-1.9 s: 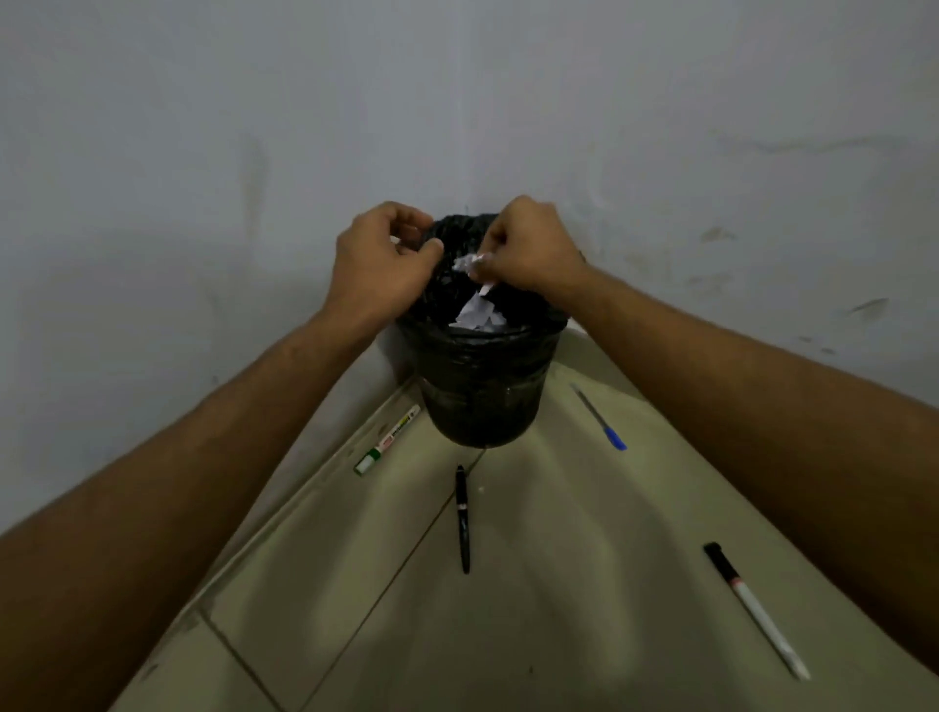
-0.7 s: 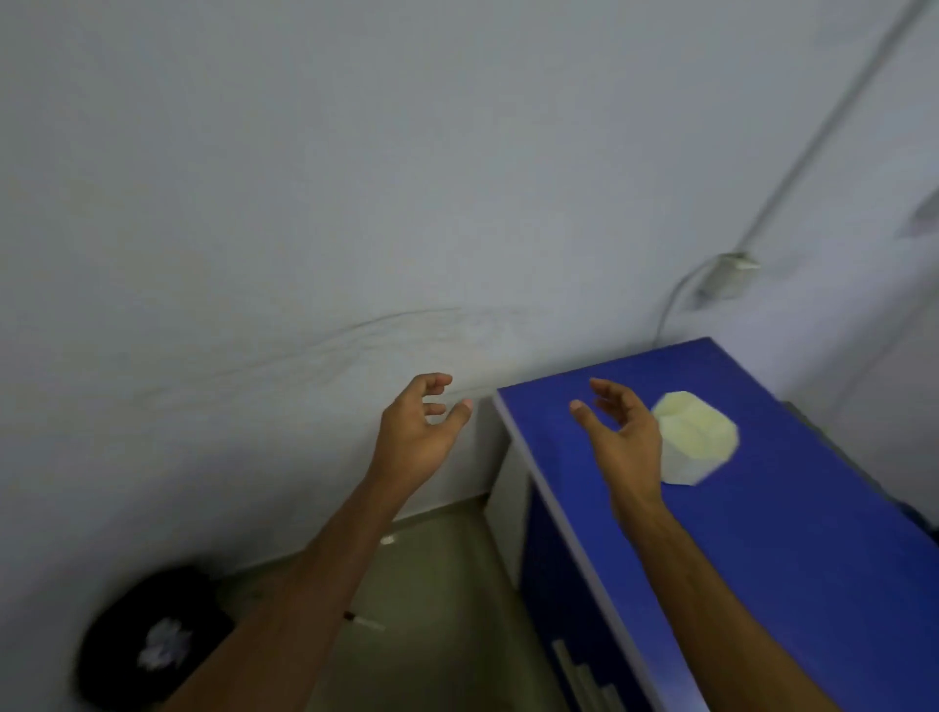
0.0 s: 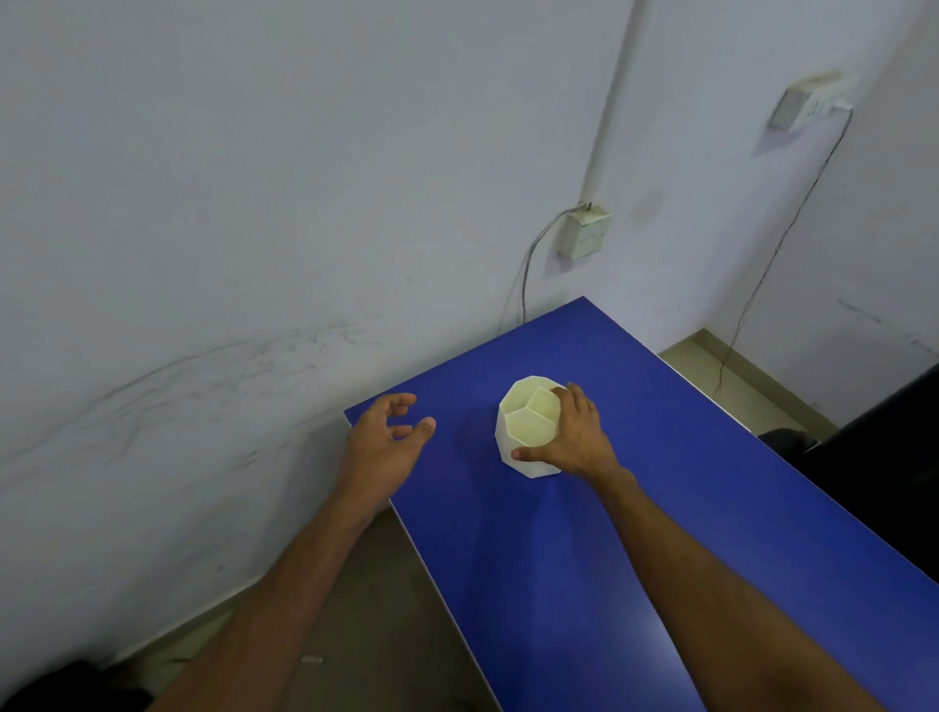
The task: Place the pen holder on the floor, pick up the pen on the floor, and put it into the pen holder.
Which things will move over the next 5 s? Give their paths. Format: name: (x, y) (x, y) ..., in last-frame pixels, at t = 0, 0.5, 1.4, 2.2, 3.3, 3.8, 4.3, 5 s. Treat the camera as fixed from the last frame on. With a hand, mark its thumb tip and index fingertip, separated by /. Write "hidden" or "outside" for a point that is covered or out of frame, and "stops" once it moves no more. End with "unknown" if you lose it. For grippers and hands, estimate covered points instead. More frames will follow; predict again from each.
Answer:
cream octagonal pen holder: (533, 426) (354, 456) outside outside outside stops
left hand: (426, 415)/(410, 395) (236, 512)/(218, 496) outside outside outside outside outside outside
right hand: (512, 455)/(554, 392) (347, 508)/(378, 413) outside outside outside outside outside outside

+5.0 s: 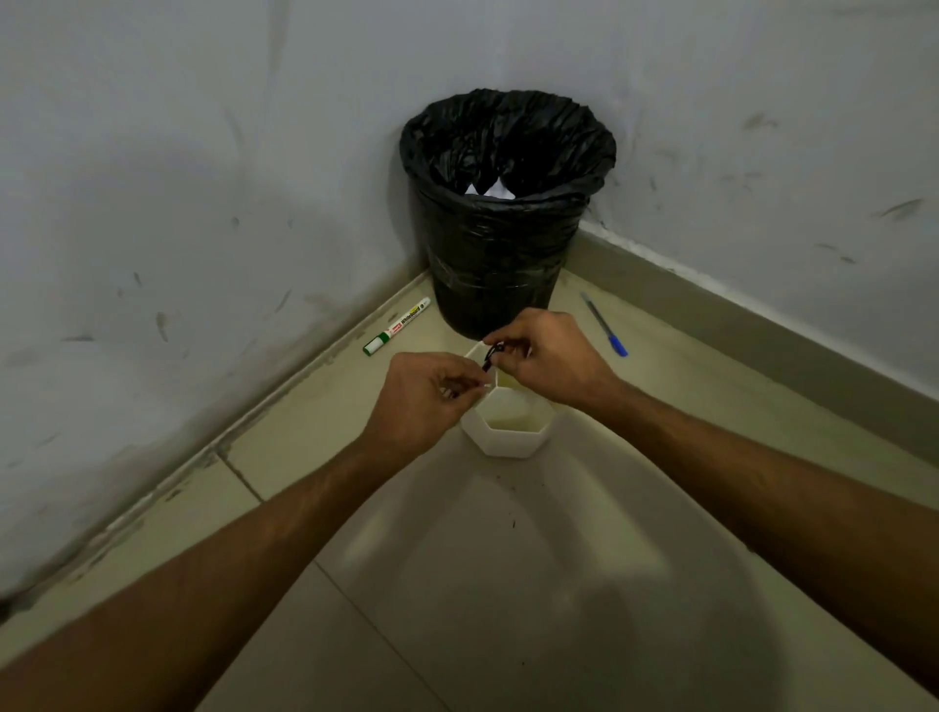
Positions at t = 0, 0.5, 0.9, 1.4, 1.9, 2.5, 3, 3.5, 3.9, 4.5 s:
slim black pen: (490, 358) (486, 392) stops
black pen with silver clip: (443, 414) (435, 421) (441, 355) (473, 266) (514, 304) (517, 343) (503, 332) stops
white marker with black cap: (723, 496) (723, 496) (722, 495) (611, 353) (550, 308) (538, 340) (549, 342) stops
white marker with green cap: (398, 326) (398, 326) (398, 326) (398, 326) (398, 326) (398, 326) (403, 321) (396, 325) (439, 291) (527, 366)
ballpoint pen with blue cap: (605, 326) (605, 326) (605, 326) (605, 326) (605, 326) (605, 326) (597, 312) (614, 308) (645, 306) (582, 341)
left hand: (487, 392)/(489, 377) (452, 409)/(450, 401) (451, 374)/(443, 370) (480, 271)/(490, 264) (522, 292)/(517, 272) (516, 337)/(519, 320) (397, 334)/(393, 319) (385, 328)/(388, 319) (443, 253)/(437, 217) (564, 346)/(568, 310)
right hand: (492, 349)/(487, 332) (735, 425)/(731, 421) (711, 487)/(712, 462) (624, 306)/(627, 281) (562, 287)/(578, 260) (543, 338)/(539, 323) (609, 308)/(608, 309) (627, 320)/(623, 320) (679, 271)/(685, 260) (616, 305)/(614, 300)

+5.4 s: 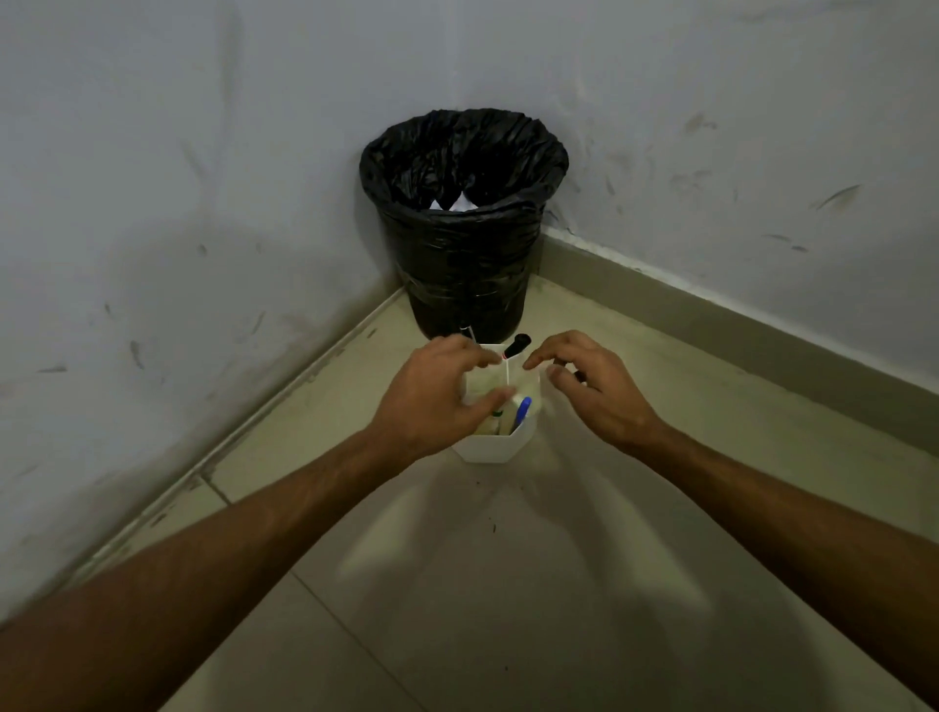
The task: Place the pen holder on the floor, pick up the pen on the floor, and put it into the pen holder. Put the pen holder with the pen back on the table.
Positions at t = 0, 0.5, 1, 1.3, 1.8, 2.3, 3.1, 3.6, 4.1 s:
cream octagonal pen holder: (493, 407) (485, 403) (519, 361) (560, 59) hidden hidden hidden hidden hidden
left hand: (501, 376)/(493, 353) (410, 342)/(414, 337) (423, 299)/(423, 302) outside unknown
right hand: (547, 376)/(526, 364) (508, 435)/(494, 374) (521, 390)/(541, 325) outside unknown

